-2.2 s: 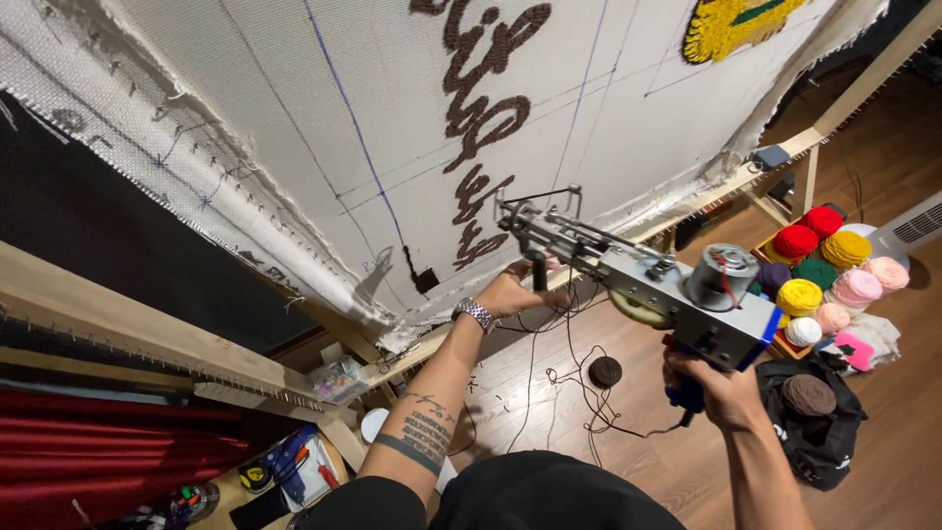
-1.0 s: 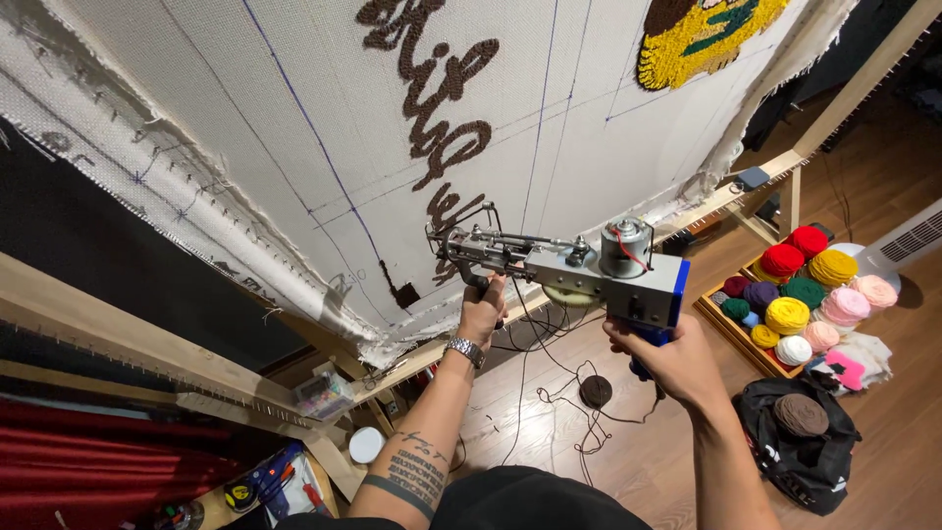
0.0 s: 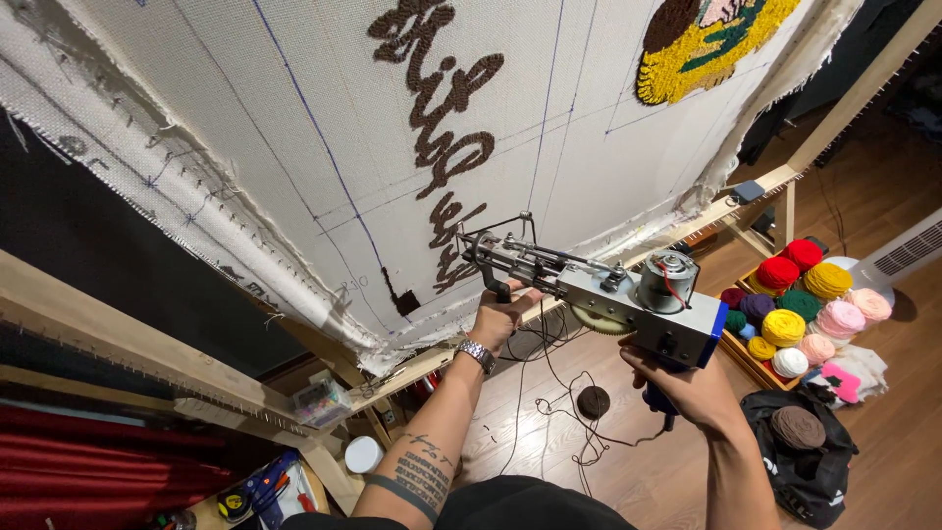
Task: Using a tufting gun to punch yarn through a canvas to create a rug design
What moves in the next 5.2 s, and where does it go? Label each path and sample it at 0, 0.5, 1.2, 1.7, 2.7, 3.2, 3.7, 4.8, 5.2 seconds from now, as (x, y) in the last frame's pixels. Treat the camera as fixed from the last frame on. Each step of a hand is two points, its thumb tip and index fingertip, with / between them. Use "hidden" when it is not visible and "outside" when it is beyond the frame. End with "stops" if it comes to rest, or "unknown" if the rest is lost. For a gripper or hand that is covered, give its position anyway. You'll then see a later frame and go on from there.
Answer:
silver and blue tufting gun: (611, 297) (614, 299) (652, 294) (652, 276) (580, 234) (566, 246) (548, 239) (632, 199) (613, 207)
brown yarn strand: (551, 365) (551, 365) (551, 365) (551, 365) (621, 345) hidden hidden (601, 389) (609, 377)
left hand: (539, 295)/(532, 286) (541, 292)/(528, 283) (564, 288)/(556, 274) (554, 290)/(559, 279) (502, 233)/(507, 238) (492, 247)/(496, 254) (475, 244)/(475, 253) (514, 167)/(521, 181) (512, 168)/(497, 186)
right hand: (617, 353)/(631, 372) (627, 357)/(629, 355) (647, 361)/(660, 363) (671, 344)/(667, 337) (709, 413)/(726, 423) unknown

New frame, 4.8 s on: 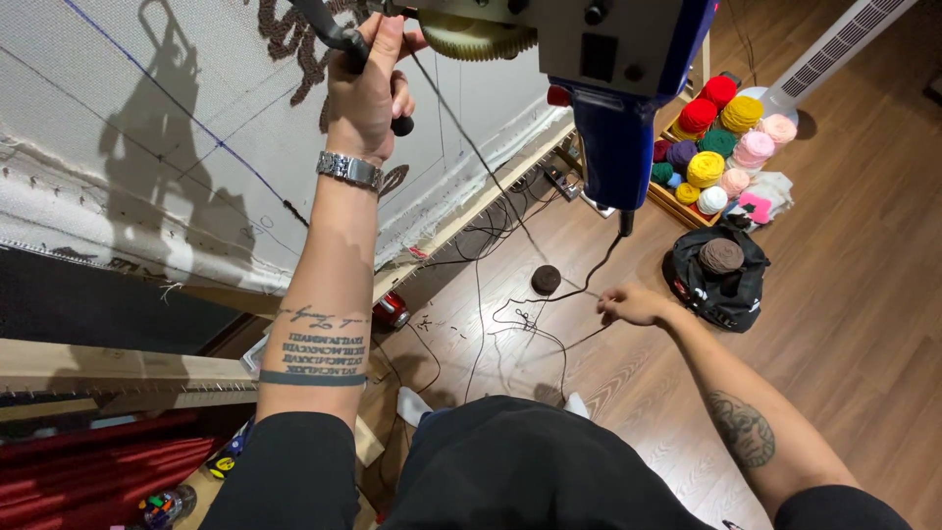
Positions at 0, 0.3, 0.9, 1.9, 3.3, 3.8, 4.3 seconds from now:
silver and blue tufting gun: (552, 37) (531, 56) (517, 76) (573, 68) (536, 36) (496, 78) (482, 90)
brown yarn strand: (552, 268) (557, 254) (613, 307) (800, 190) (405, 246) stops
left hand: (395, 17)/(411, 40) (396, 25)/(383, 55) (373, 27)/(381, 60) (417, 17)/(403, 54) (388, 45)/(405, 48) (380, 124)/(384, 121) (386, 150)/(377, 138)
right hand: (600, 304)/(599, 314) (587, 300)/(585, 311) (611, 273)/(614, 283) (848, 171)/(862, 190) (635, 217)/(578, 171) (537, 153)/(534, 135) (507, 139)/(518, 138)

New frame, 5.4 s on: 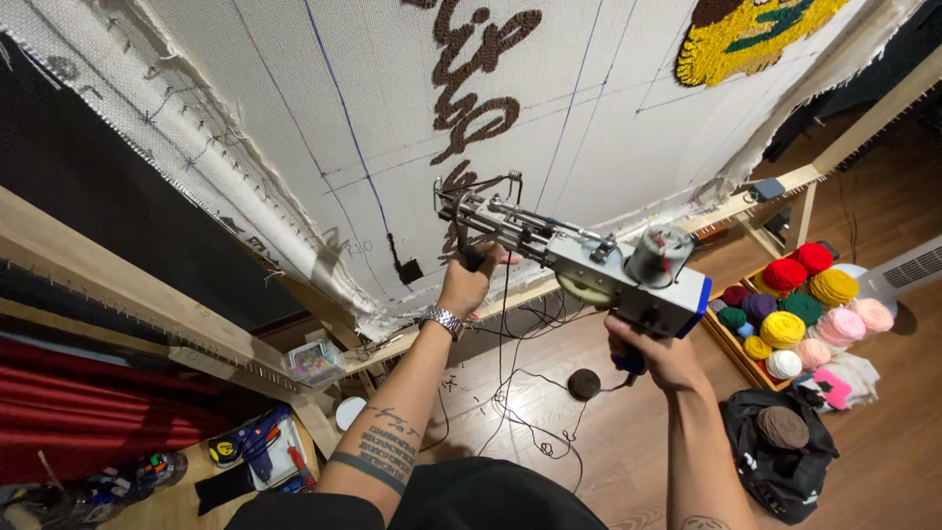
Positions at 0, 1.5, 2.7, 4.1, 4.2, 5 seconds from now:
silver and blue tufting gun: (601, 274) (712, 323) (642, 345) (540, 295) (520, 277) (514, 259)
left hand: (506, 254)/(504, 260) (595, 347)/(599, 338) (565, 355)/(573, 347) (486, 323)/(487, 319) (471, 309)/(470, 302) (463, 282)/(461, 286)
right hand: (599, 323)/(614, 344) (737, 371)/(749, 380) (656, 375)/(661, 383) (565, 311)/(564, 293) (544, 294)/(535, 277) (539, 275)/(536, 259)

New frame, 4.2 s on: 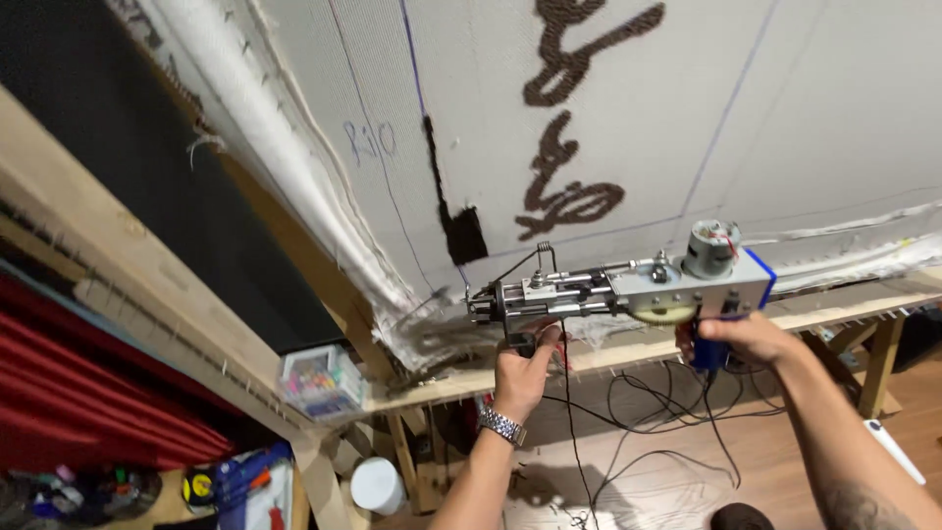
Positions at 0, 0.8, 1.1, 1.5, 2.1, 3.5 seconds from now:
silver and blue tufting gun: (655, 291) (640, 272) (715, 296) (711, 336) (704, 416) (601, 390)
left hand: (556, 330)/(555, 323) (546, 286)/(542, 297) (613, 319)/(616, 320) (597, 351)/(585, 339) (593, 395)/(583, 395) (509, 355)/(499, 368)
right hand: (702, 332)/(677, 307) (679, 312)/(674, 288) (755, 343)/(750, 332) (750, 396)/(746, 400) (721, 505)/(730, 498) (588, 493)/(592, 482)

